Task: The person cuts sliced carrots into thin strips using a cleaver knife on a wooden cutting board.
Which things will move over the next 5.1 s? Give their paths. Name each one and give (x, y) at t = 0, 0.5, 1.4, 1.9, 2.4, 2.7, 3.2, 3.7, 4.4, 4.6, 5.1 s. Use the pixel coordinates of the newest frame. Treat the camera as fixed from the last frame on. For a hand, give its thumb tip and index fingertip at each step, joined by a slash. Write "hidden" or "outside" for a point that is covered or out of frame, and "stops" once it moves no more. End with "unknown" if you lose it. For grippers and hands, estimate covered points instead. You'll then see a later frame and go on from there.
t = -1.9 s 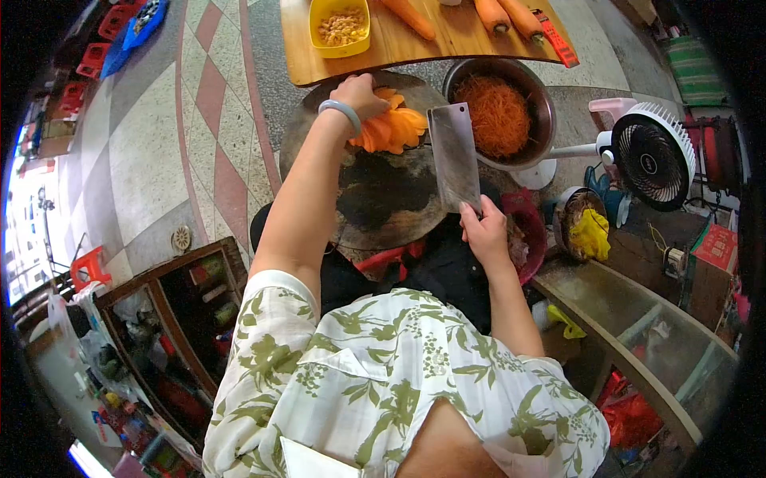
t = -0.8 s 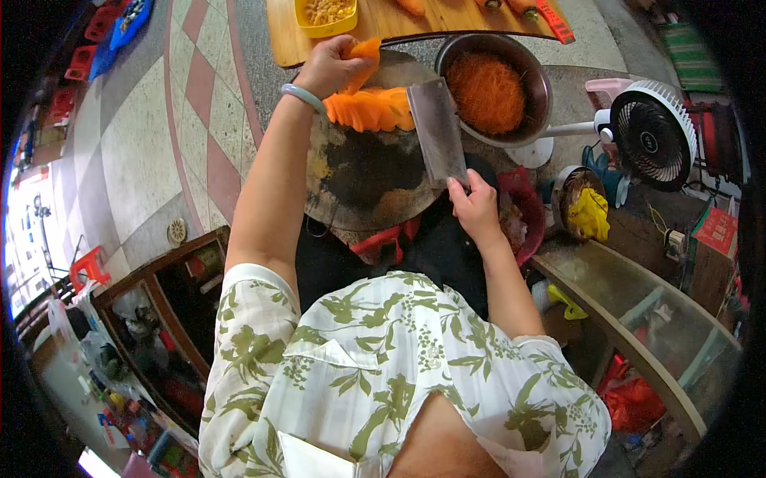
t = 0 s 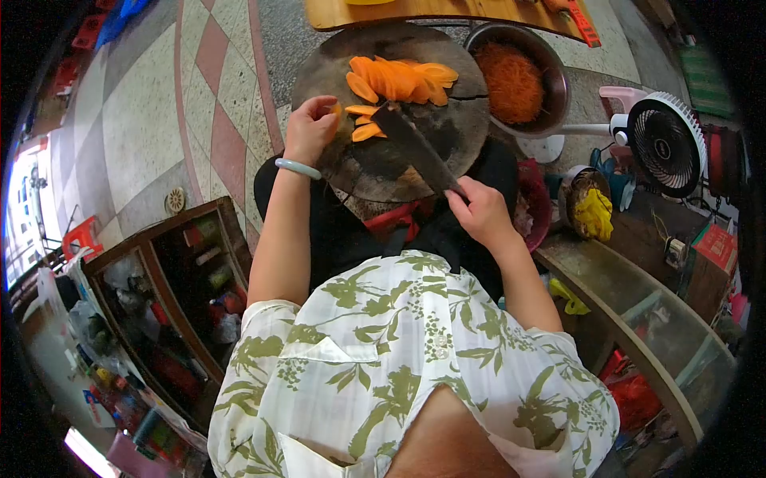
steel cleaver: (413, 146) (386, 123) (336, 153) (334, 150) (332, 147) (331, 147) (335, 147) (330, 131) (329, 134) (336, 151) (342, 143)
carrot slice: (336, 110) (333, 156) (352, 152) (352, 150) (350, 152) (353, 152) (355, 153) (344, 151) stops
carrot slice: (361, 110) (361, 84) (381, 106) stops
oval carrot slice: (366, 131) (384, 104) (397, 126) stops
left hand: (335, 114)/(334, 102) (323, 145)/(319, 143) (360, 177)/(361, 157) (357, 175)/(359, 158) stops
right hand: (449, 194)/(456, 191) (425, 154)/(433, 152) (395, 180)/(382, 164) (390, 178)/(385, 170) (383, 173)/(379, 165) (383, 175)/(379, 169) (384, 178)/(380, 167) (373, 160)/(371, 154) (374, 164)/(372, 158) (383, 181)/(381, 174) (379, 170)/(376, 160)

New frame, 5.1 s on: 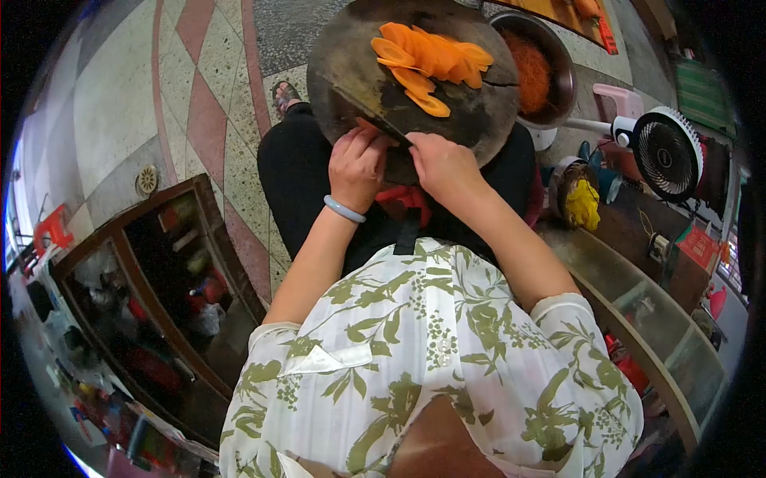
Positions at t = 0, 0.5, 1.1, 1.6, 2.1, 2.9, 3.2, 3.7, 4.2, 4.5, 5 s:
steel cleaver: (371, 116) (349, 106) (350, 113) (361, 118) (350, 104) (347, 111) (387, 82) (439, 75) (487, 87) (543, 106) (612, 143)
carrot slice: (372, 129) (366, 124) (366, 127) (370, 130) (369, 128) (381, 121) (387, 130) (419, 156) (441, 161) (454, 140) (567, 76)
left hand: (383, 151)/(384, 140) (380, 150)/(384, 139) (378, 153)/(382, 139) (377, 153)/(381, 138) (377, 155)/(380, 141) (378, 154)/(382, 142) (376, 153)/(386, 138) (371, 123)/(371, 118) (417, 159)/(417, 153) (432, 139)/(431, 134) (557, 75)/(557, 64)
right hand: (413, 150)/(410, 139) (396, 143)/(393, 135) (399, 152)/(397, 141) (410, 162)/(408, 150) (395, 140)/(392, 131) (399, 150)/(399, 147) (421, 134)/(426, 127) (455, 129)/(454, 133) (495, 140)/(493, 143) (538, 154)/(534, 156) (596, 174)/(589, 175)

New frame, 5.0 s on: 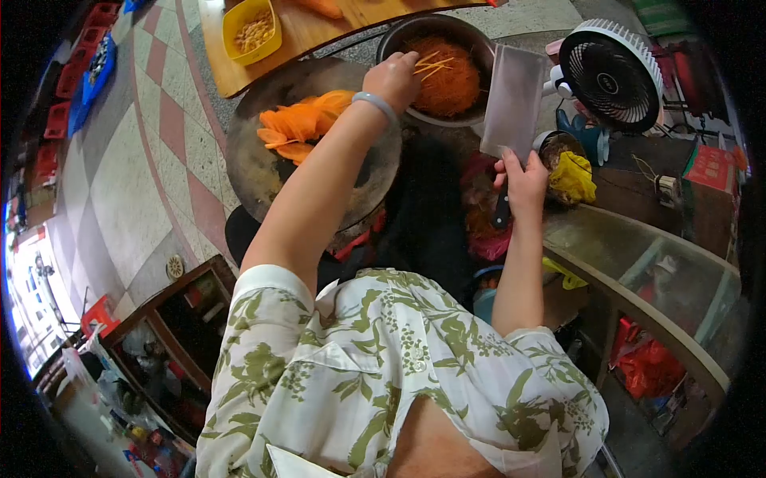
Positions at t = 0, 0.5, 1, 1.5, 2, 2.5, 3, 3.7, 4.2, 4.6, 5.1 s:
steel cleaver: (512, 104) (472, 106) (361, 121) (337, 127) (351, 133) (333, 177) (325, 182) (329, 197) (323, 194) (322, 198) (318, 191)
carrot slice: (291, 151) (291, 151) (291, 151) (298, 150) (297, 165) (339, 194) (334, 192) (357, 197) (349, 196) stops
left hand: (417, 71)/(414, 59) (355, 158)/(356, 142) (290, 162)/(289, 152) (292, 159)/(289, 146) (299, 176)/(298, 168) (347, 201)/(344, 201) (334, 211)/(337, 196) (347, 215)/(350, 201) stops
right hand: (505, 149)/(503, 154) (474, 151)/(473, 155) (390, 169)/(396, 167) (367, 169)/(379, 167) (377, 177)/(385, 170) (376, 206)/(370, 193) (372, 209)/(364, 195) (387, 219)/(372, 204) (380, 218)/(366, 204) (383, 218)/(369, 205) (366, 207)/(358, 198)

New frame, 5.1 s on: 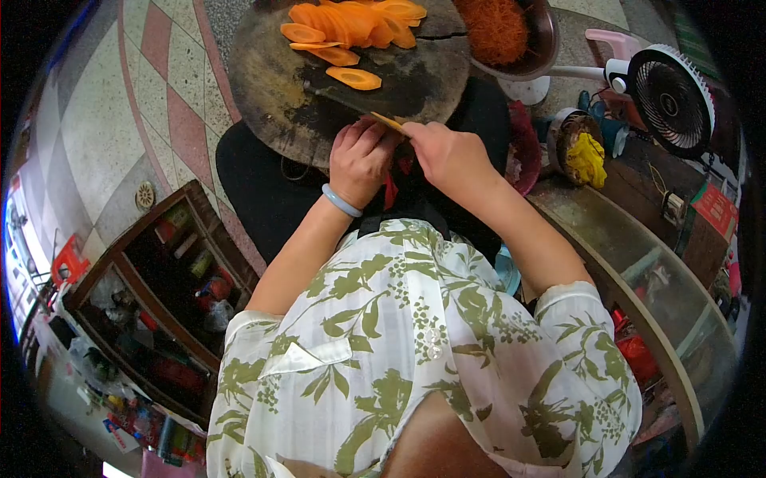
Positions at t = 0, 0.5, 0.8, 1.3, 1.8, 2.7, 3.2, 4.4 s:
right hand: (418, 144)/(411, 131) (426, 155)/(421, 145) (419, 150)/(411, 134) (425, 152)/(420, 138) (421, 148)/(418, 135) (420, 155)/(415, 140) (422, 152)/(417, 136) (416, 146)/(411, 131)

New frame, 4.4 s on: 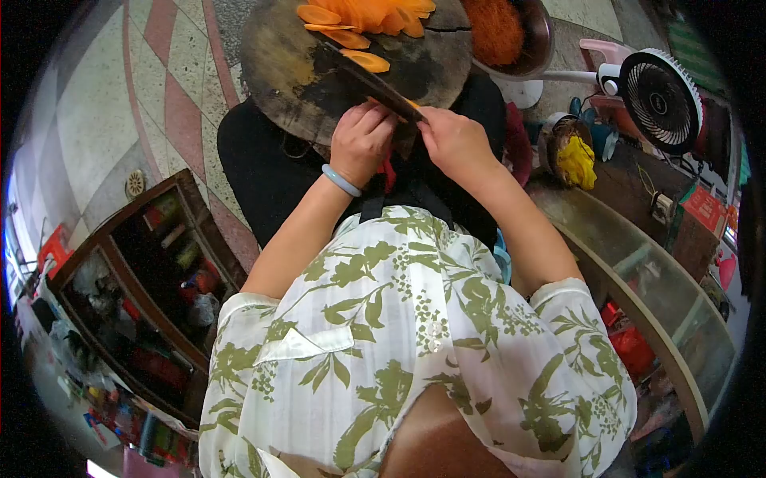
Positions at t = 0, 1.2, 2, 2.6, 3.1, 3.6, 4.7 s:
steel cleaver: (372, 81) (359, 89) (385, 95) (382, 102) (382, 102) (377, 100) (363, 97)
right hand: (421, 126)/(416, 112) (414, 129)/(411, 120) (431, 139)/(428, 127) (435, 143)/(432, 128) (429, 143)/(425, 129) (429, 144)/(425, 128) (415, 138)/(415, 131)

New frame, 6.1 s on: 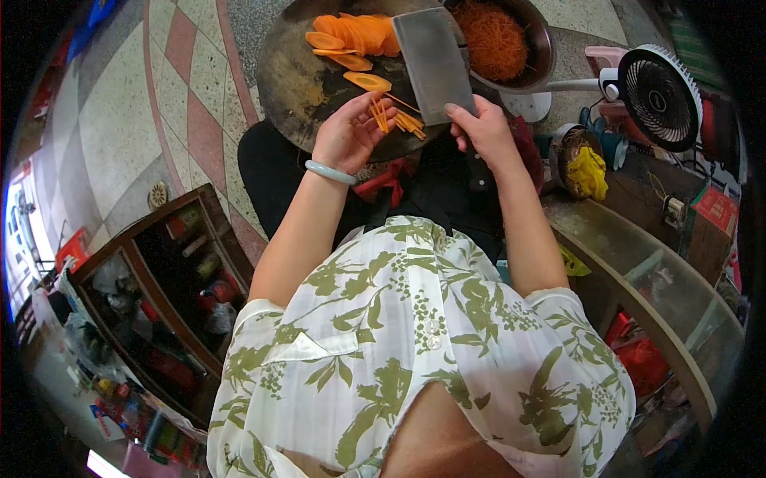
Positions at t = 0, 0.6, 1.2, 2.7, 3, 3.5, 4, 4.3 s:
steel cleaver: (433, 66) (470, 104) (480, 101) (493, 103) (491, 97) (480, 106) (472, 104) (485, 101)
carrot slice: (394, 118) (413, 124) (423, 110) (422, 104) (435, 93) (420, 89) stops
left hand: (363, 95)/(379, 92) (393, 128)/(412, 105) (409, 116)/(406, 107) (408, 113)/(408, 102) (415, 91)/(423, 84) (384, 95)/(382, 87) (410, 114)/(421, 99) (413, 116)/(423, 102)
right hand: (448, 107)/(448, 111) (483, 150)/(486, 153) (493, 146)/(494, 150) (506, 149)/(509, 154) (506, 144)/(510, 149) (504, 153)/(514, 154) (502, 151)/(512, 150) (511, 149)/(520, 148)

